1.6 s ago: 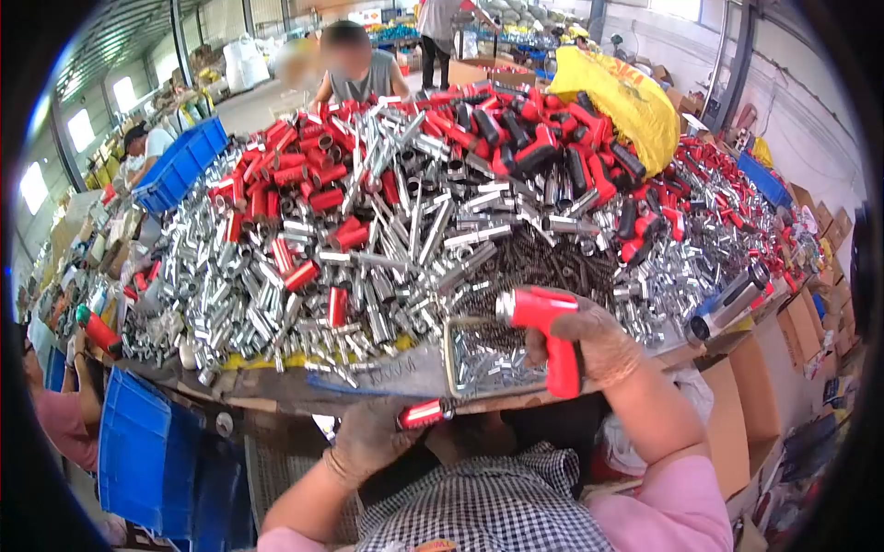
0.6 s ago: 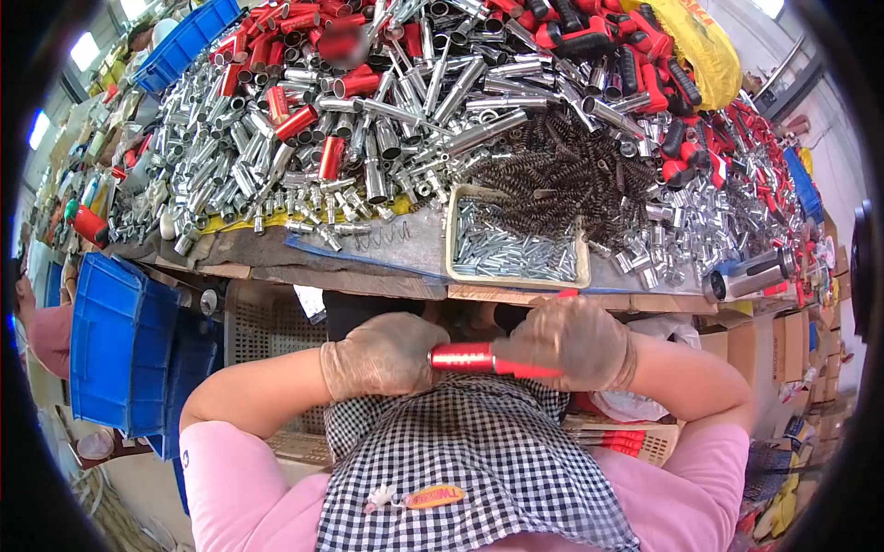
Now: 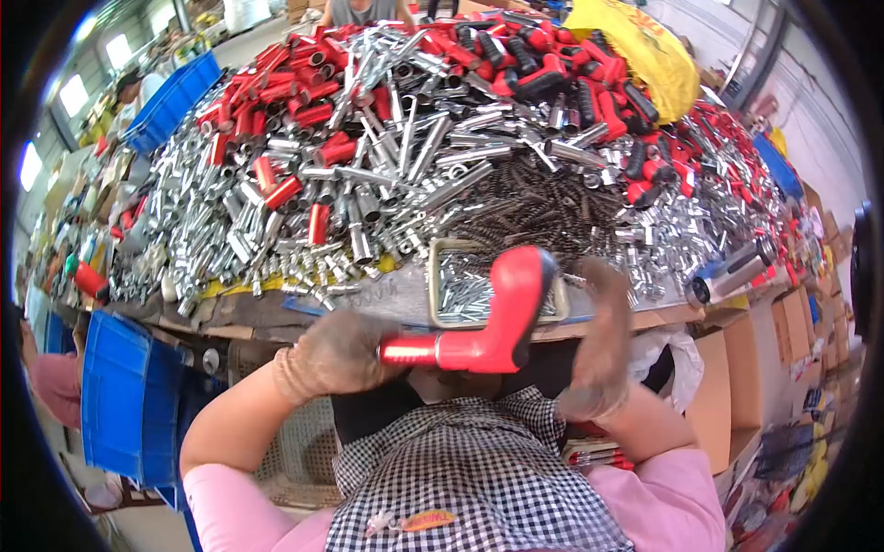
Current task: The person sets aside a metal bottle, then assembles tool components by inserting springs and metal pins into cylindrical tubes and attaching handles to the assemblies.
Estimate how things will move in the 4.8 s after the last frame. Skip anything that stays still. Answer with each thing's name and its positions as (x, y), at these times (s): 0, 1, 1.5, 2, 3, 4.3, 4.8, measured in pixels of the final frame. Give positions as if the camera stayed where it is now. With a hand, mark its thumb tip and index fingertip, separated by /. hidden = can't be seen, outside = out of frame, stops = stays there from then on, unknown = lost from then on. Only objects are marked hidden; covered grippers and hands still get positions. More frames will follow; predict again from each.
red and black pistol-grip handle: (503, 326) (509, 396) (469, 410) (344, 428) (308, 452) hidden hidden
chrome barrel with red sleeve: (403, 351) (439, 402) (416, 418) (267, 360) (281, 380) (341, 369) (416, 373)
small chrome nozzle fitting: hidden hidden hidden hidden (270, 299) (349, 351) (438, 360)
left hand: (396, 363)/(404, 340) (424, 421)/(411, 409) (407, 438)/(403, 422) (248, 350)/(242, 326) (278, 376)/(297, 348) (353, 387)/(366, 344) (424, 403)/(427, 361)
right hand: (516, 345)/(517, 313) (505, 387)/(476, 372) (463, 408)/(437, 397) (369, 453)/(315, 387) (271, 295)/(271, 285) (364, 354)/(341, 329) (408, 411)/(415, 348)

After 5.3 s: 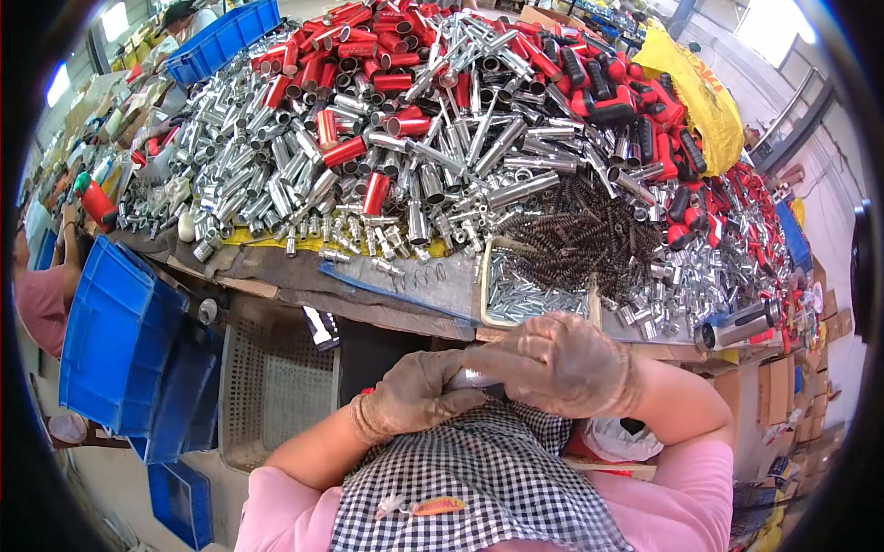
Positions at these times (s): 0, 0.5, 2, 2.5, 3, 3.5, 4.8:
red and black pistol-grip handle: hidden (375, 390) (523, 398) (511, 389) (513, 397) hidden (535, 454)
chrome barrel with red sleeve: (472, 377) (491, 382) hidden hidden hidden hidden (532, 430)
left hand: (488, 400)/(497, 367) (492, 413)/(498, 379) (319, 324)/(307, 313) (492, 372)/(499, 383) (498, 359)/(508, 365) (486, 380)/(481, 381) (538, 405)/(547, 387)
right hand: (488, 400)/(470, 342) (522, 373)/(515, 313) (518, 391)/(511, 385) (508, 376)/(500, 378) (510, 374)/(502, 373) (482, 362)/(480, 351) (579, 441)/(549, 442)

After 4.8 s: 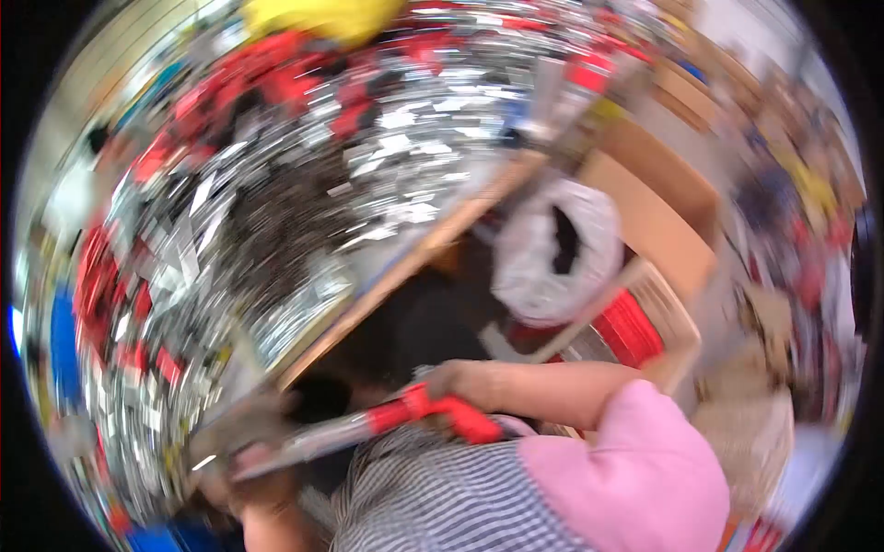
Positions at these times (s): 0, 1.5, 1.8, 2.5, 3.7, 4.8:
red and black pistol-grip handle: (445, 411) (562, 360) (552, 372) hidden hidden hidden
chrome barrel with red sleeve: (329, 437) (586, 328) (582, 337) hidden hidden hidden
chrome plunger tube with rod: hidden hidden hidden hidden (139, 322) (252, 397)
left hand: (245, 442)/(262, 414) (487, 341)/(485, 345) (478, 341)/(475, 346) (470, 356)/(459, 352) (192, 414)/(188, 412) (188, 419)/(187, 407)
right hand: (427, 389)/(409, 410) (591, 339)/(588, 332) (591, 319)/(586, 317) (555, 368)/(541, 369) (159, 308)/(164, 295) (238, 391)/(252, 410)

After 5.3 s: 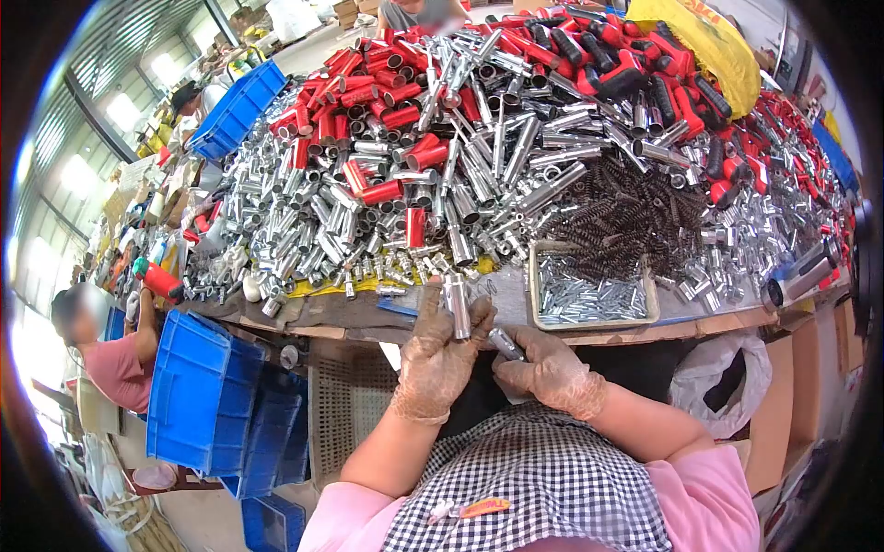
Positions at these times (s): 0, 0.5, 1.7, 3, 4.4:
chrome plunger tube with rod: (506, 345) (488, 363) (457, 339) (520, 392) hidden
short chrome sleeve: (457, 306) (465, 359) hidden (404, 322) (423, 297)
dark coil spring: (482, 291) (482, 291) hidden (359, 336) (418, 316)
left hand: (446, 319)/(434, 274) (481, 369)/(479, 341) (449, 290)/(427, 279) (392, 315)/(397, 308) (435, 303)/(438, 285)
right hand: (499, 367)/(486, 341) (485, 373)/(477, 309) (453, 334)/(455, 311) (535, 349)/(531, 332) (464, 354)/(451, 338)

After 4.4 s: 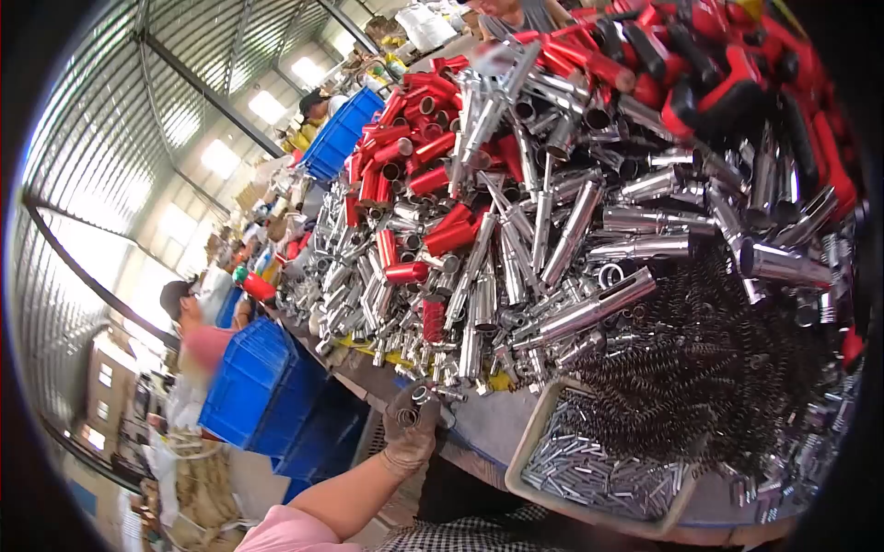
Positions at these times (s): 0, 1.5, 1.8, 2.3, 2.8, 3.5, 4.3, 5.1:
chrome plunger tube with rod: hidden (263, 495) (341, 433) (381, 406) (391, 506) (541, 541) outside outside
short chrome sleeve: (418, 397) (336, 433) (352, 456) (365, 454) (379, 479) hidden hidden hidden
long slotted chrome tube: (587, 309) (587, 309) (587, 309) (587, 309) (587, 309) (548, 406) (491, 505) (583, 551)
dark coil spring: (406, 415) hidden (328, 462) (339, 462) hidden hidden hidden hidden
left hand: (434, 405)/(439, 390) (349, 431)/(354, 426) (358, 460)/(366, 443) (376, 458)/(382, 444) (385, 486)/(387, 457) (512, 526)/(546, 415) (444, 497)/(462, 464) (583, 483)/(593, 451)
right hand: (507, 435)/(503, 413) (285, 496)/(298, 447) (357, 441)/(368, 416) (411, 423)/(415, 407) (412, 527)/(425, 499) outside/(566, 526) outside outside

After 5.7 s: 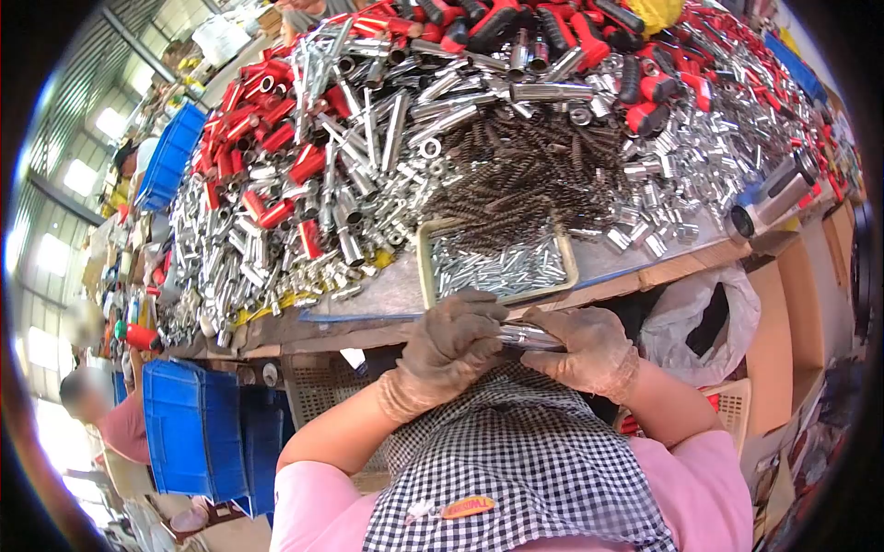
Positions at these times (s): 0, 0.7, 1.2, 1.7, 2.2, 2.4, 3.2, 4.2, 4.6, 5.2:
chrome plunger tube with rod: (546, 341) (498, 381) (509, 372) (490, 379) (479, 382) (475, 383) (457, 388) (474, 354) (491, 349) (534, 320)
long slotted chrome tube: (517, 335) (468, 377) (469, 375) (463, 374) (448, 375) (443, 375) (419, 376) (438, 310) (450, 307) (494, 261)
small chrome nozzle fitting: (345, 293) (345, 293) (345, 293) (345, 293) (345, 293) (345, 293) (345, 293) (345, 293) (345, 293) (381, 238)
left hand: (505, 346)/(496, 333) (461, 402)/(448, 364) (444, 396)/(443, 359) (435, 399)/(448, 359) (413, 415)/(406, 391) (390, 448)/(376, 416) (367, 379)/(377, 339) (312, 268)/(287, 239) (340, 278)/(323, 270) (397, 242)/(387, 225)
right hand: (528, 360)/(534, 319) (487, 398)/(473, 349) (496, 395)/(476, 331) (490, 399)/(461, 370) (434, 424)/(409, 403) (440, 413)/(412, 398) (448, 407)/(423, 364) (475, 363)/(457, 344) (493, 358)/(467, 339) (532, 324)/(503, 296)

